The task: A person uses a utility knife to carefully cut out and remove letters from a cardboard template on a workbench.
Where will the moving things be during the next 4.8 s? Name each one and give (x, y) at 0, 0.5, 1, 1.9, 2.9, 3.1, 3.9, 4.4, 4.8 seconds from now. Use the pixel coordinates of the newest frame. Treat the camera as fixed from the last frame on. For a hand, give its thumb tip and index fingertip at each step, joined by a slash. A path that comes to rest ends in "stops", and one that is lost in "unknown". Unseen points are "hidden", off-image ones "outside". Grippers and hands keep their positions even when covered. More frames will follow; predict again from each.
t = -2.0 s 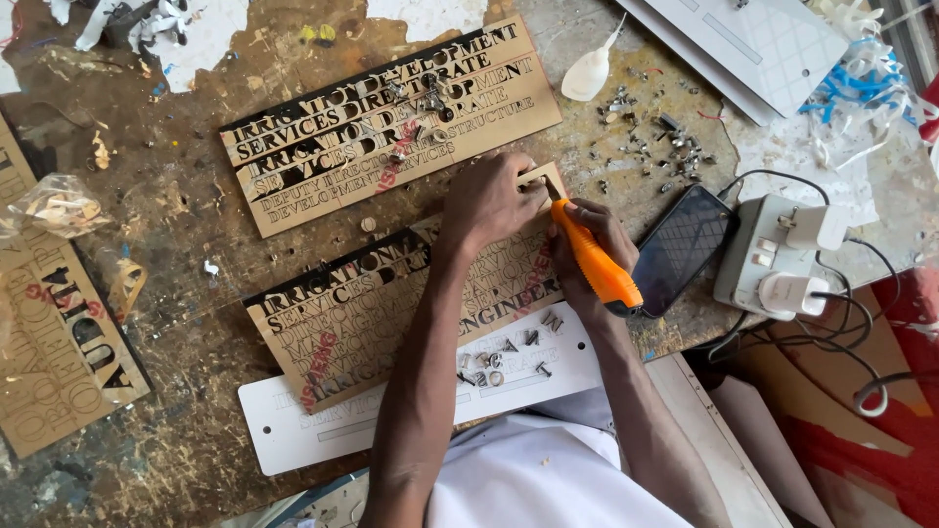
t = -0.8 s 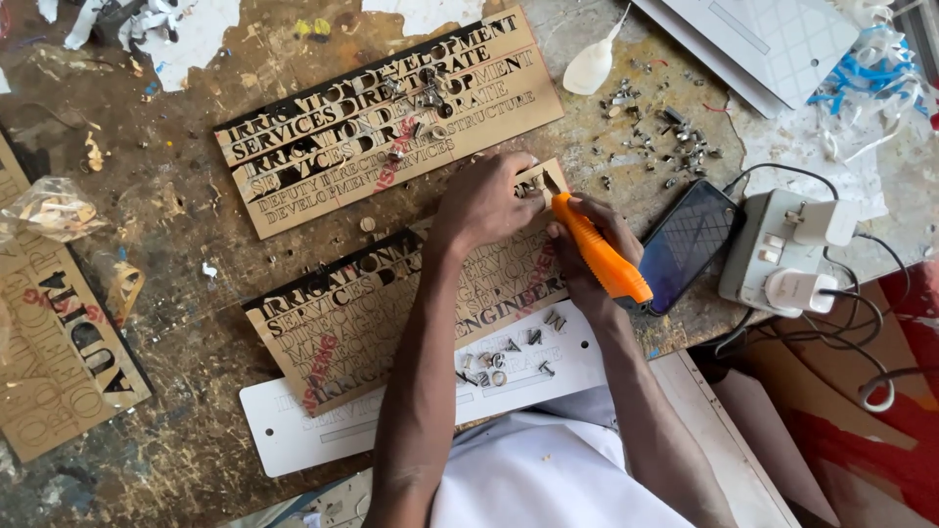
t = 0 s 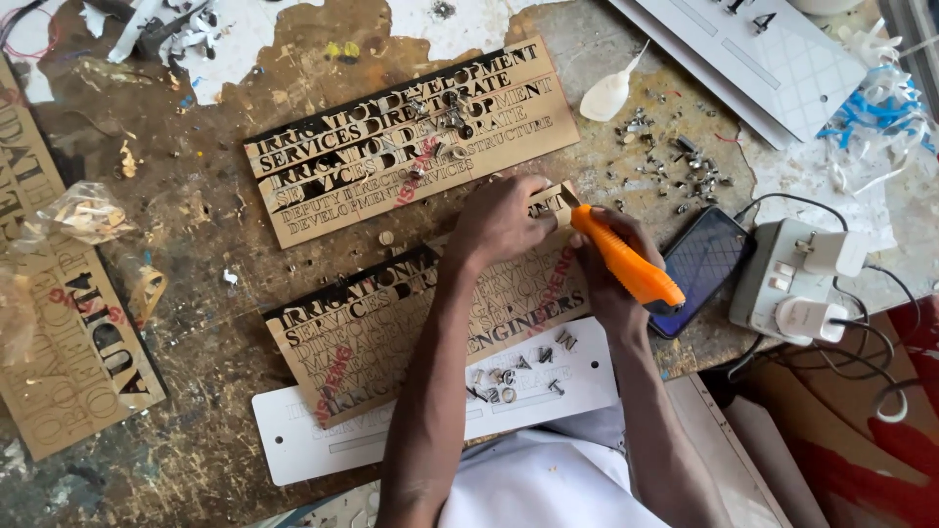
orange utility knife: (624, 258) (673, 158) (648, 152) (579, 140) (595, 141) (594, 142) (582, 155) (603, 156) (607, 156)
left hand: (559, 215)/(542, 222) (552, 222)/(550, 206) (550, 221)/(543, 214) (538, 230)/(551, 200) (545, 225)/(546, 206) (550, 221)/(549, 205) (541, 217)/(557, 175) (540, 215)/(558, 178) (548, 213)/(558, 187)
right hand: (575, 228)/(594, 210) (620, 189)/(607, 159) (576, 189)/(597, 160) (572, 189)/(567, 181) (577, 194)/(574, 190) (571, 196)/(573, 193) (572, 201)/(573, 200) (571, 201)/(576, 193) (564, 196)/(578, 194)

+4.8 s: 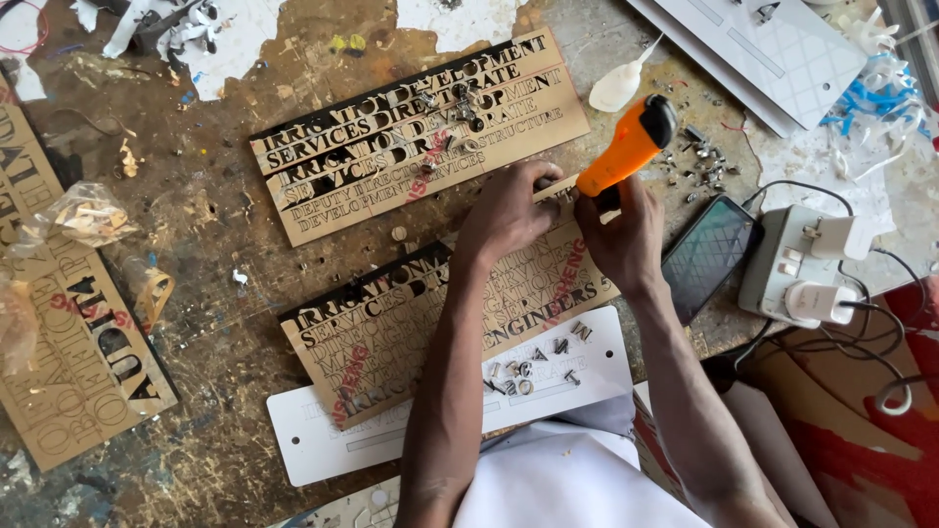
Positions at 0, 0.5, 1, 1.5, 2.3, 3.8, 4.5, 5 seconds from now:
orange utility knife: (624, 150) (685, 161) (712, 192) (731, 212) (733, 213) (711, 211) (714, 206) (688, 214)
brown letter template reading Irrigation Management / Engineers: (452, 302) (453, 302) (455, 302) (457, 304) (465, 295) (469, 289) (455, 296) (458, 296)
left hand: (563, 207)/(572, 181) (560, 198)/(568, 175) (553, 186)/(578, 176) (503, 193)/(523, 177) (463, 247)/(473, 238) (386, 228)/(393, 217) (540, 222)/(536, 197) (561, 228)/(541, 205)
right hand: (580, 190)/(594, 187) (606, 190)/(623, 178) (614, 207)/(636, 199) (633, 206)/(652, 205) (629, 206)/(654, 207) (624, 209)/(646, 207) (619, 208)/(641, 207) (593, 221)/(609, 213)

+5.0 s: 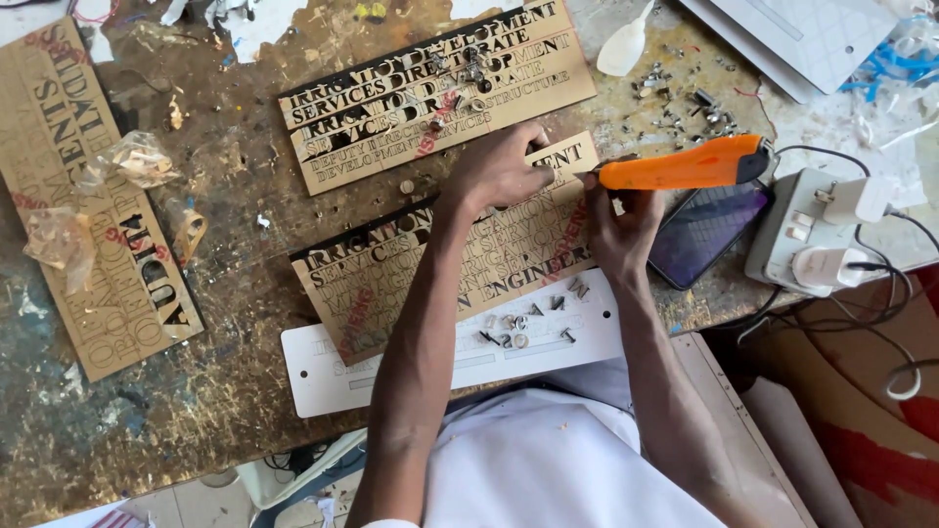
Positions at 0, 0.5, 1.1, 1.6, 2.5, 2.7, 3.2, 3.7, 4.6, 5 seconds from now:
orange utility knife: (681, 167) (647, 132) (640, 130) (641, 131) (591, 112) (587, 118) (610, 112) (550, 149) (632, 171) (626, 146)
left hand: (555, 181)/(540, 163) (552, 180)/(544, 156) (548, 173)/(544, 145) (547, 176)/(545, 147) (539, 170)/(548, 146) (541, 168)/(551, 146) (539, 169)/(549, 147) (536, 171)/(544, 149) (534, 174)/(546, 149) (531, 184)/(546, 145)
right hand: (587, 175)/(603, 168) (586, 175)/(593, 156) (579, 173)/(589, 159) (576, 171)/(581, 155) (550, 169)/(565, 162) (542, 176)/(561, 172) (558, 167)/(567, 157) (566, 171)/(567, 170) (562, 199)/(567, 183) (552, 186)/(559, 176)

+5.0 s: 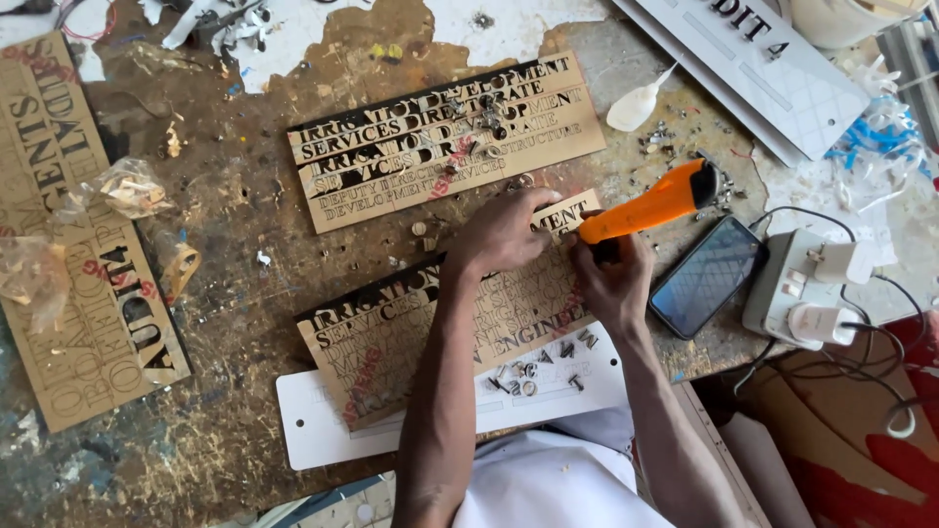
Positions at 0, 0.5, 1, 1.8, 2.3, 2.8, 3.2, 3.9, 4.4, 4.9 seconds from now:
orange utility knife: (647, 205) (637, 210) (629, 201) (616, 192) (626, 199) (622, 215) (621, 221) (624, 219) (588, 184) (578, 181)
right hand: (572, 237)/(579, 228) (570, 239)/(576, 227) (569, 250)/(572, 232) stops

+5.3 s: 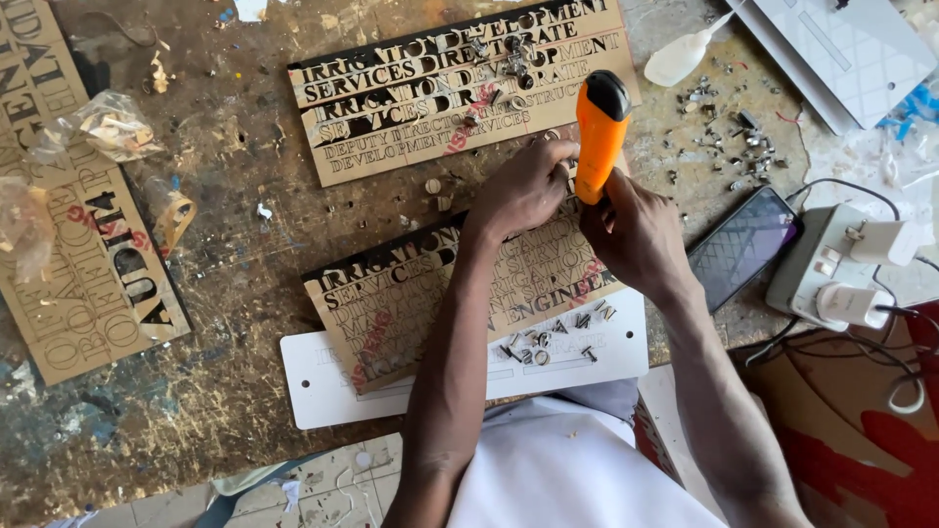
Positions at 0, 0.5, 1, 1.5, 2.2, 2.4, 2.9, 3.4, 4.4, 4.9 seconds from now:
orange utility knife: (599, 139) (612, 141) (605, 137) (616, 125) (648, 204) (644, 218) (643, 215) (658, 189) (690, 209) (657, 187)
left hand: (567, 174)/(589, 156) (569, 171)/(591, 153) (567, 170)/(588, 151) (571, 170)/(592, 155) (573, 164)/(594, 155) (573, 166)/(596, 157) (574, 166)/(594, 156) (574, 169)/(594, 156) (556, 208)/(569, 158) (555, 206)/(564, 162)
right hand: (583, 207)/(598, 202) (581, 205)/(593, 201) (581, 208)/(591, 202) (584, 201)/(593, 201) (585, 214)/(590, 195) (587, 215)/(592, 195) (584, 210)/(590, 197) (581, 205)/(584, 200) (589, 219)/(603, 205) (577, 225)/(583, 209)

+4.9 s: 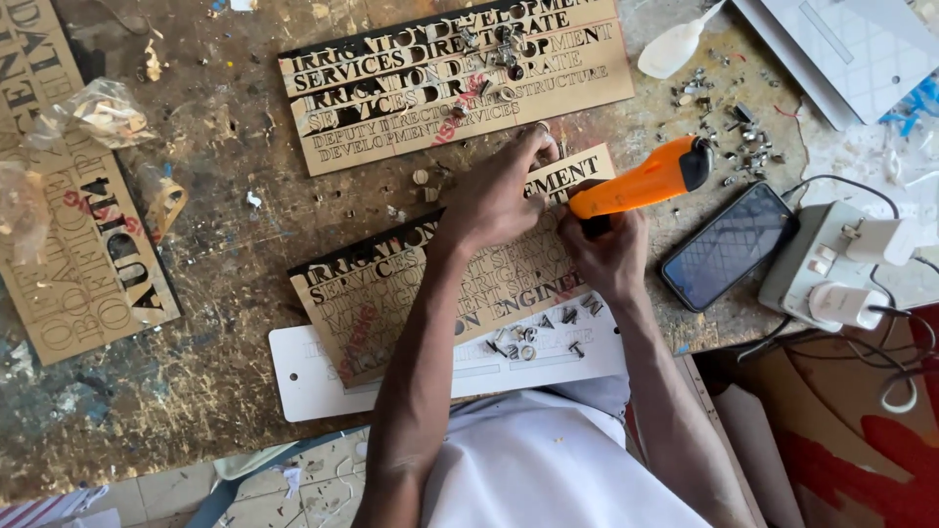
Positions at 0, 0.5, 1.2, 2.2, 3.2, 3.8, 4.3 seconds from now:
orange utility knife: (641, 180) (656, 194) (629, 161) (685, 199) (701, 163) (657, 170) (635, 149)
brown letter template reading Irrigation Management / Engineers: (461, 264) (461, 262) (460, 262) (460, 251) (477, 227) (478, 243) (465, 244)
left hand: (540, 199)/(550, 154) (539, 196)/(555, 157) (534, 196)/(554, 162) (562, 186)/(576, 165) (565, 175)/(582, 157) (566, 204)/(578, 167) (559, 188)/(572, 158)
right hand: (561, 218)/(567, 202) (558, 222)/(565, 208) (560, 217)/(560, 209) (580, 207)/(593, 192) (600, 201)/(612, 193) (592, 214)/(599, 210) (591, 206)/(592, 191)

